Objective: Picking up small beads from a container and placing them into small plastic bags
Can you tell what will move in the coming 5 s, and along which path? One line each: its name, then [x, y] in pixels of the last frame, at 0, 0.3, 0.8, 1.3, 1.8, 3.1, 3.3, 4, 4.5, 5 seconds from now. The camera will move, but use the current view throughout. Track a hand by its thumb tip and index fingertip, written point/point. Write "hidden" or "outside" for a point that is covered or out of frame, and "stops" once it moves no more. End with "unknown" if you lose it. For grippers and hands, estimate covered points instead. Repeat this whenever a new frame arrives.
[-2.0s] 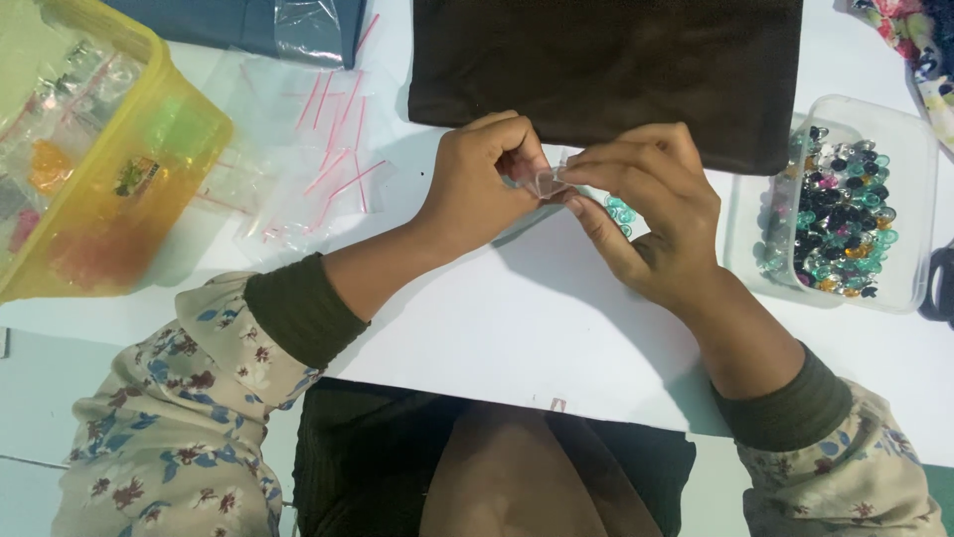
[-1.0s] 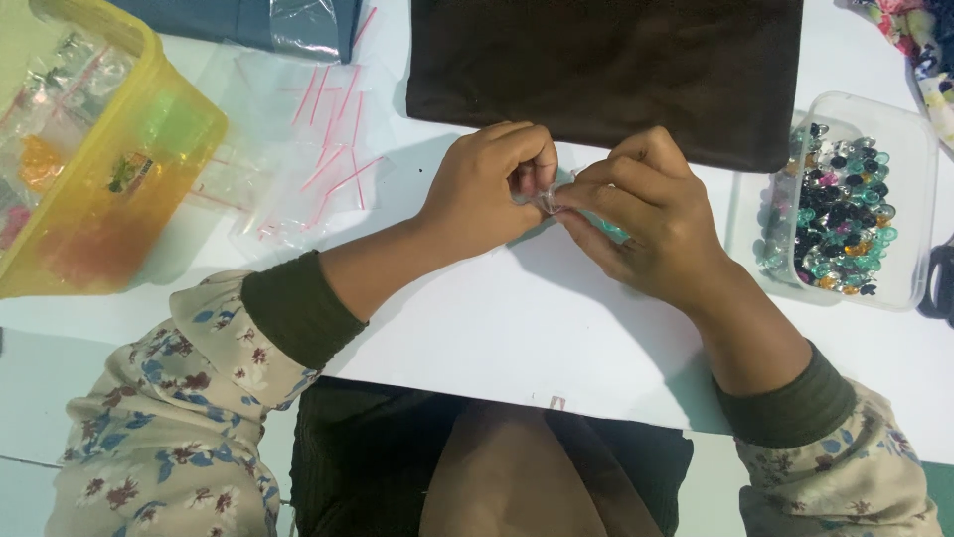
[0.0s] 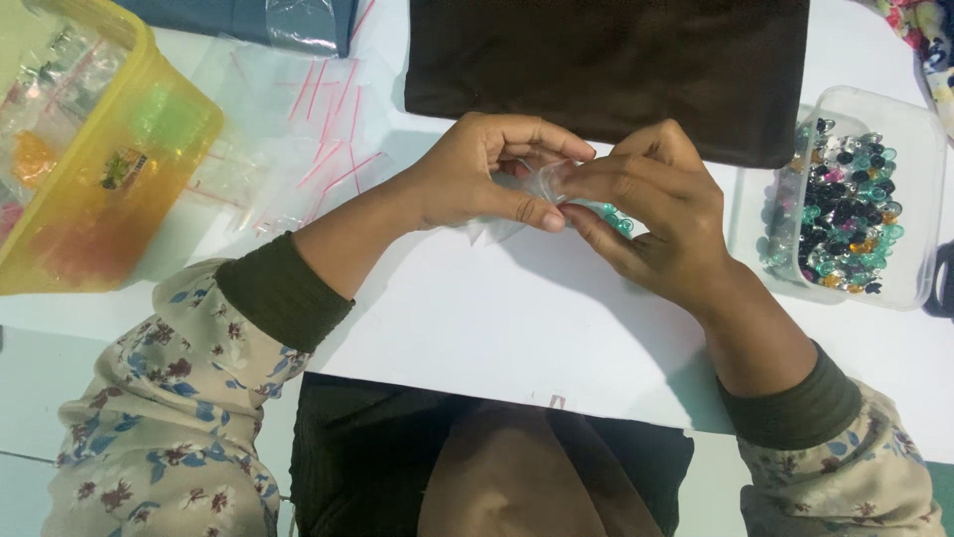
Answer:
small clear zip bag: [525, 194] [529, 192] [546, 186] [539, 188] [545, 191] stops
teal bead: hidden hidden [637, 183] [636, 184] [605, 170] hidden hidden hidden hidden hidden
teal bead: hidden hidden [624, 181] [624, 181] hidden [622, 152] [599, 171] hidden hidden hidden
left hand: [560, 227]/[588, 156] [561, 229]/[583, 157] [582, 213]/[581, 161] [582, 219]/[584, 158] stops
right hand: [559, 204]/[560, 186] [556, 212]/[560, 180] [642, 167]/[629, 162] [646, 182]/[638, 171] [602, 183]/[612, 158] [629, 155]/[626, 143] [600, 176]/[602, 162] [647, 194]/[632, 186] [640, 203]/[629, 188] [640, 193]/[638, 174]

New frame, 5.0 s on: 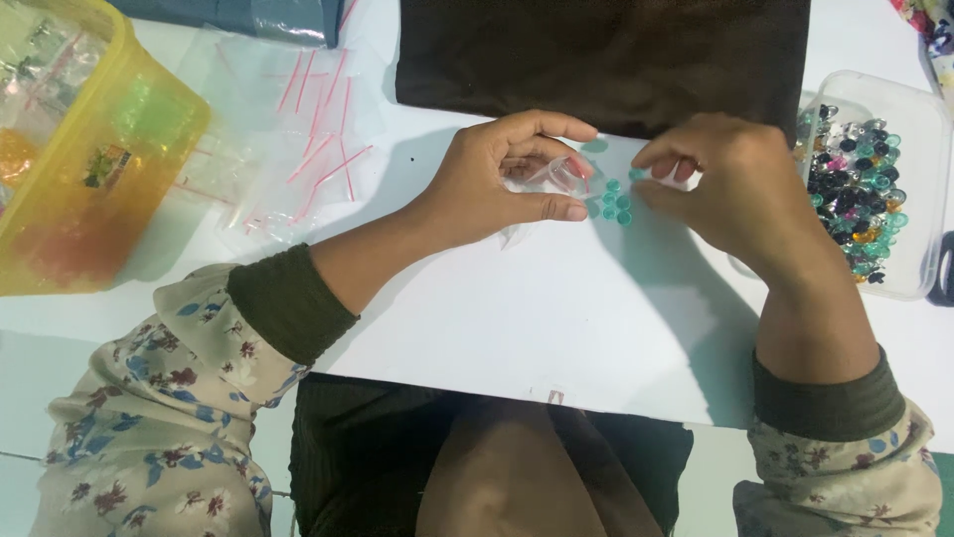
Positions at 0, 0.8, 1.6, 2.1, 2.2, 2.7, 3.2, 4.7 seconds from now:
teal bead: [613, 186] [613, 186] [620, 182] [592, 169] hidden hidden hidden hidden
right hand: [639, 184]/[637, 164] [634, 156]/[623, 149] [628, 181]/[621, 170] [590, 175]/[596, 153] [590, 175]/[593, 151] [605, 199]/[605, 186] [605, 201]/[598, 191] [608, 227]/[596, 208]

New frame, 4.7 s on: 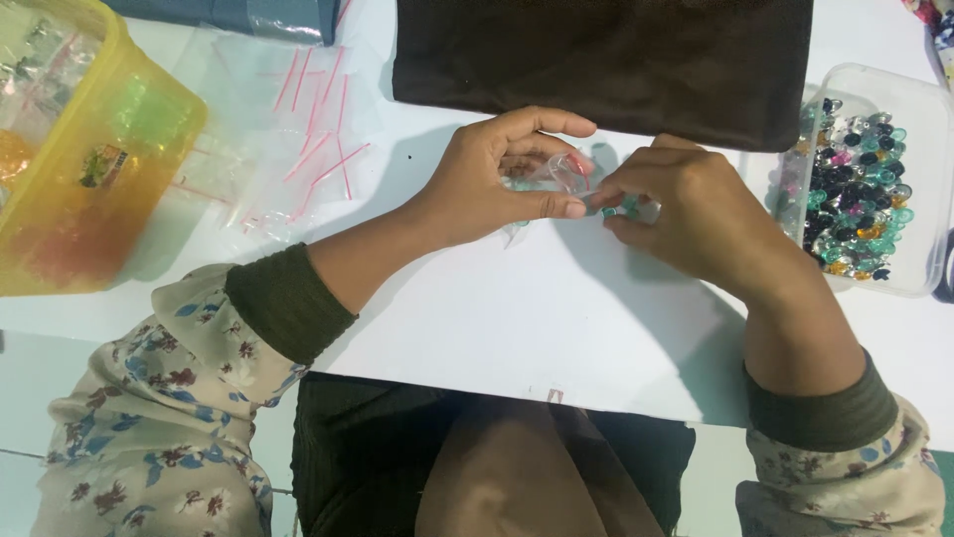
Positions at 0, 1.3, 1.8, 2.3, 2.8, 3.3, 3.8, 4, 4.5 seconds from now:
left hand: [582, 213]/[588, 136] [582, 216]/[591, 138] [586, 223]/[597, 138] [581, 217]/[592, 133] [585, 218]/[593, 129] [583, 201]/[589, 139] [557, 151]/[585, 127] [557, 146]/[573, 110] [566, 151]/[569, 126]
right hand: [607, 223]/[596, 204] [619, 203]/[625, 187] [582, 188]/[587, 171] [628, 224]/[624, 205] [589, 180]/[594, 150] [596, 183]/[584, 169] [613, 163]/[594, 168] [625, 148]/[596, 137] [611, 162]/[617, 118]

